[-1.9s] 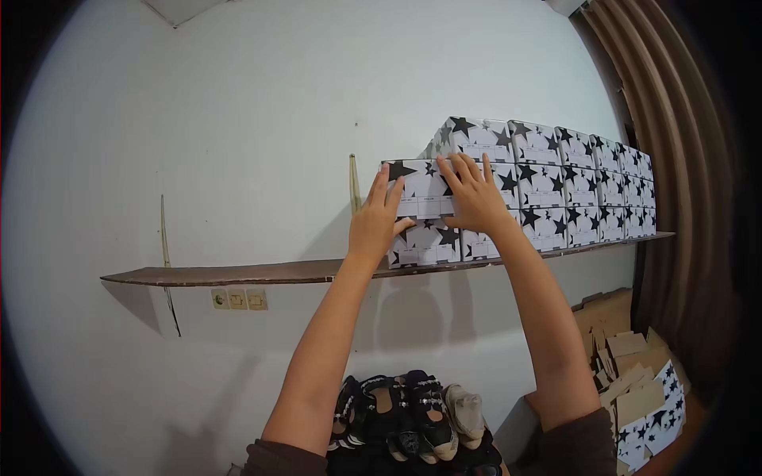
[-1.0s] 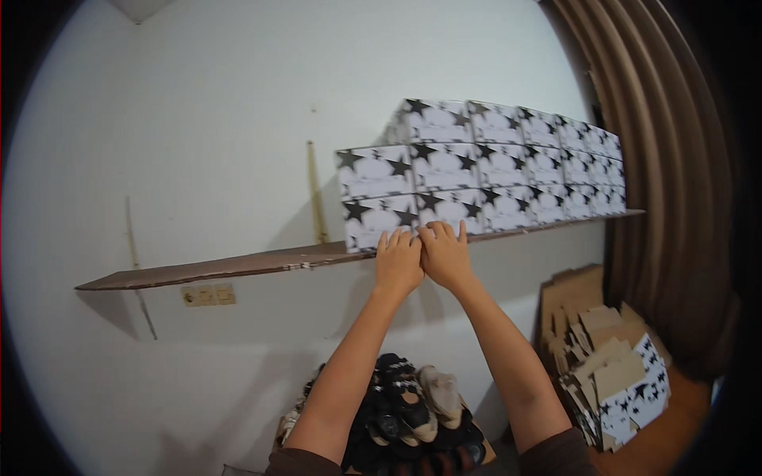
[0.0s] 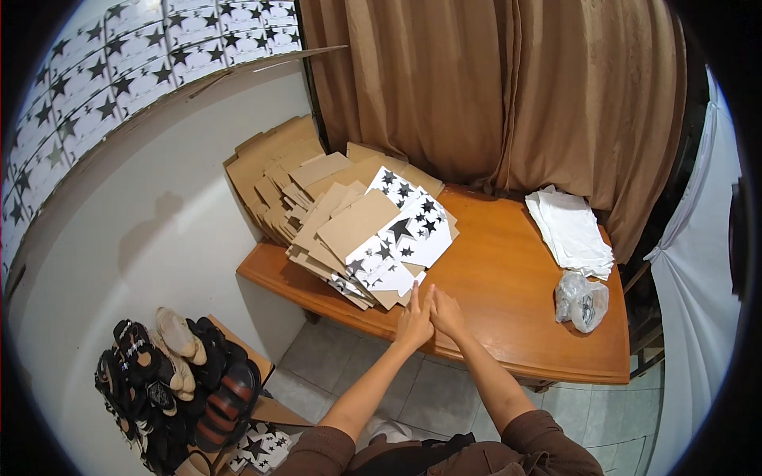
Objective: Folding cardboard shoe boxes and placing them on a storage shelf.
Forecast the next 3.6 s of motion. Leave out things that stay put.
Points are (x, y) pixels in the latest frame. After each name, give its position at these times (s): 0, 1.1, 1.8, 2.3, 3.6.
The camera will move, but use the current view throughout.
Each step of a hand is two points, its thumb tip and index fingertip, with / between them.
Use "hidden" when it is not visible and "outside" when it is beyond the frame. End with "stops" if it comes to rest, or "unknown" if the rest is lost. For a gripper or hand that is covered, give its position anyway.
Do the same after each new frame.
foldable star-patterned cardboard shoe box: (383, 236) (409, 230) (508, 248) (549, 236) (540, 263)
left hand: (427, 321)/(430, 287) (409, 240)/(407, 239) (482, 269)/(478, 269) (543, 259)/(528, 229) (505, 304)/(502, 276)
right hand: (428, 299)/(431, 293) (426, 286)/(426, 282) (524, 287)/(521, 284) (554, 259)/(553, 253) (553, 266)/(554, 259)

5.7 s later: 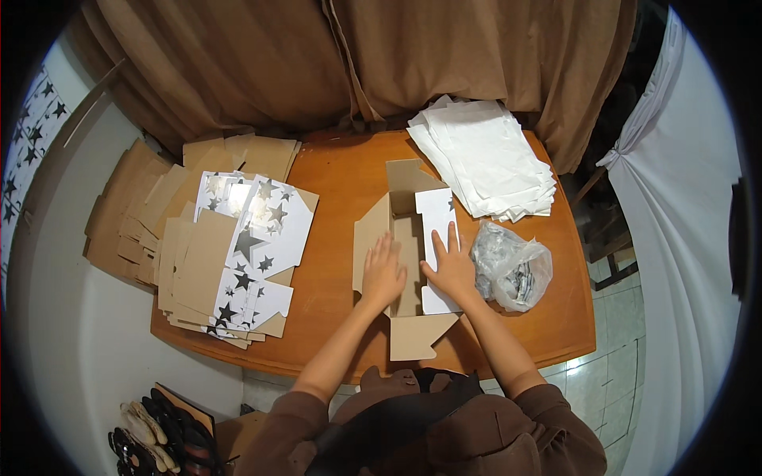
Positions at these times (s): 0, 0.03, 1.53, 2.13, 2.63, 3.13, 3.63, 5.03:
foldable star-patterned cardboard shoe box: (419, 252) (418, 252) (419, 249) (421, 251) (421, 249) (424, 251) (422, 254) (386, 256)
left hand: (402, 265)/(394, 235) (404, 272)/(396, 243) (423, 299)/(420, 278) (411, 276)/(417, 257) (417, 237)/(412, 201) (407, 212)/(420, 200) (405, 228)/(417, 219) (346, 235)/(331, 226)
right hand: (424, 265)/(436, 232) (424, 265)/(436, 232) (440, 255)/(435, 235) (442, 253)/(436, 237) (431, 244)/(433, 222) (425, 238)/(430, 212) (423, 241)/(428, 215) (408, 255)/(390, 234)

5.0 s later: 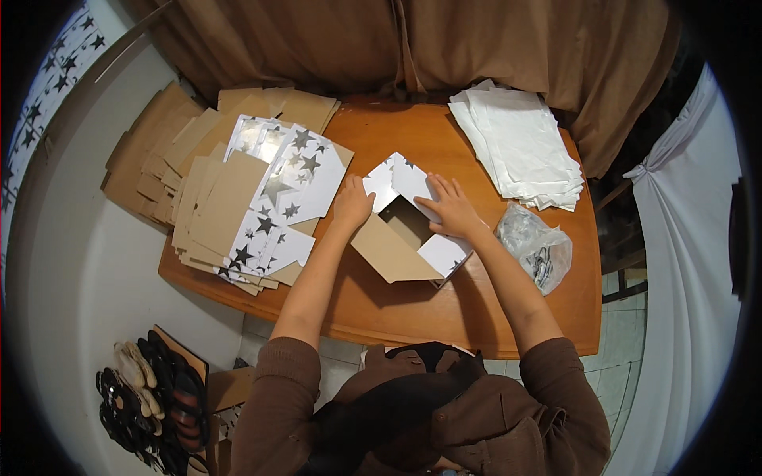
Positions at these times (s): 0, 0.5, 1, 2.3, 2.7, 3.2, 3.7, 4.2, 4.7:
foldable star-patterned cardboard shoe box: (411, 220) (433, 254) (435, 255) (437, 248) (430, 236) (436, 183) (426, 226) (427, 219) (436, 231)
left hand: (373, 195)/(358, 184) (360, 271)/(365, 257) (371, 276)/(369, 271) (397, 261)/(388, 233) (374, 212)/(370, 208) (369, 179)/(362, 175) (370, 258)/(358, 249) (406, 228)/(377, 199) (395, 260)/(409, 231)
right hand: (433, 222)/(418, 199) (439, 260)/(434, 244) (493, 303)/(487, 282) (477, 271)/(482, 247) (489, 233)/(487, 225) (510, 196)/(506, 185) (492, 264)/(489, 256) (483, 217)/(491, 209) (470, 231)/(472, 213)

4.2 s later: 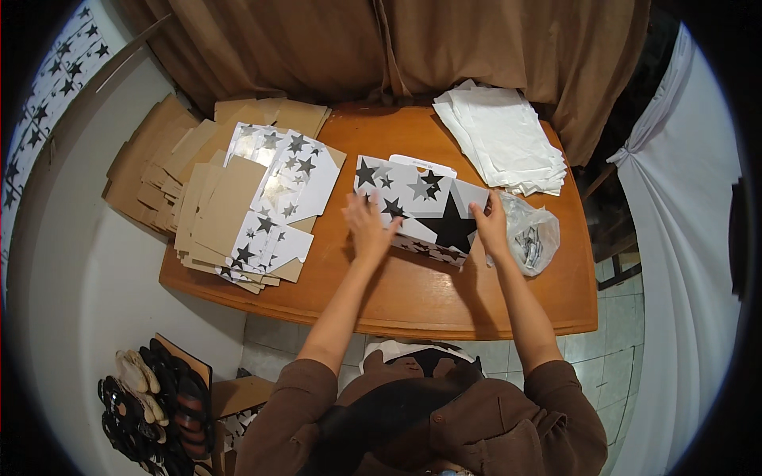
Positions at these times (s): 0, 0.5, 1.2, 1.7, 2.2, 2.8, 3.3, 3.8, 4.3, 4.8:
foldable star-patterned cardboard shoe box: (419, 208) (428, 216) (426, 238) (427, 225) (433, 225) (428, 227) (428, 224) stops
left hand: (400, 218)/(372, 192) (392, 248)/(403, 218) (367, 228)/(355, 211) (363, 224)/(364, 215) (364, 241)/(369, 234) (362, 249)/(369, 247) (371, 261)/(363, 271) (360, 261)/(358, 265) (418, 246)/(415, 230) (475, 281)/(476, 276)
right hand: (471, 203)/(478, 195) (459, 213)/(460, 196) (471, 176)/(474, 165) (454, 185)/(450, 170) (398, 270)/(379, 262) (428, 248)/(414, 239) (365, 226)/(367, 228) (361, 225)/(362, 228) (497, 224)/(480, 210) (494, 268)/(483, 251)

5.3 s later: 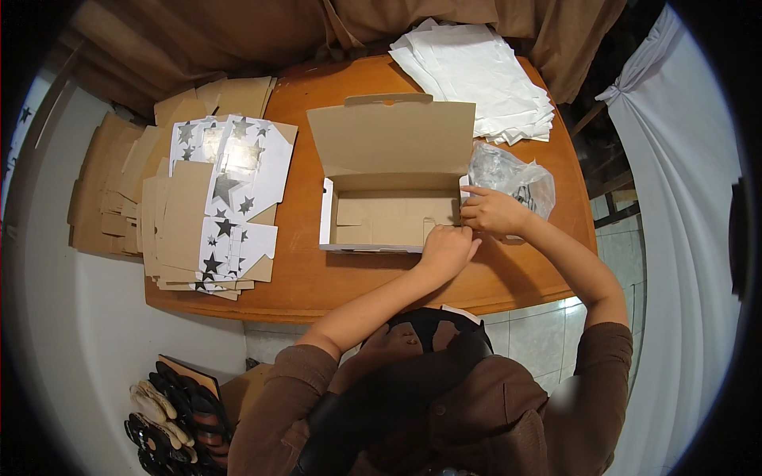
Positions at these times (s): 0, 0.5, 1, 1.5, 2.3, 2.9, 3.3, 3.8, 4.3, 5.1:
foldable star-patterned cardboard shoe box: (396, 190) (395, 187) (396, 186) (393, 186) (394, 176) (394, 176) (393, 176) (394, 175) (396, 179) (391, 183)
left hand: (478, 247)/(467, 239) (472, 239)/(465, 238) (477, 238)/(463, 241) (335, 273)/(332, 257) (338, 256)/(343, 241) (334, 252)/(343, 243) (341, 249)/(344, 243) (345, 249)/(344, 245) (340, 247)/(338, 244) (481, 187)/(488, 176)
right hand: (478, 225)/(472, 224) (474, 192)/(470, 192) (472, 188)/(467, 187) (480, 258)/(465, 250) (482, 231)/(469, 219) (480, 224)/(469, 218) (476, 228)/(471, 219) (477, 232)/(468, 222) (465, 234)/(461, 235) (500, 158)/(496, 149)

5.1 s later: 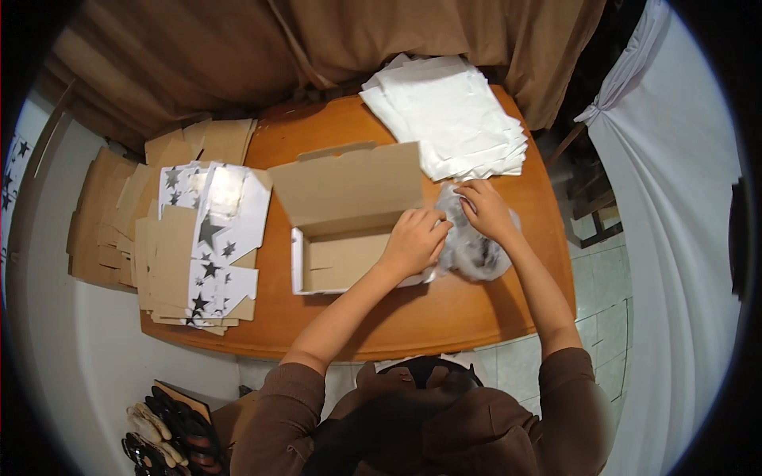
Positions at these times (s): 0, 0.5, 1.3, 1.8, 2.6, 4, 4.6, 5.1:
white tissue paper sheet: (448, 115) (448, 115) (455, 137) (468, 92) (354, 158) (368, 237) (376, 247) (382, 251)
left hand: (441, 235)/(447, 223) (443, 159)/(443, 152) (478, 187)/(475, 181) (400, 195)/(400, 190) (259, 194)/(259, 190) (361, 270)/(372, 226) (361, 281)/(365, 234) (338, 279)/(342, 235)
right hand: (463, 201)/(459, 192) (480, 169)/(476, 164) (497, 152)/(502, 152) (482, 102)/(482, 93) (430, 167)/(421, 167) (380, 266)/(372, 233) (393, 277)/(369, 240) (422, 253)/(397, 231)

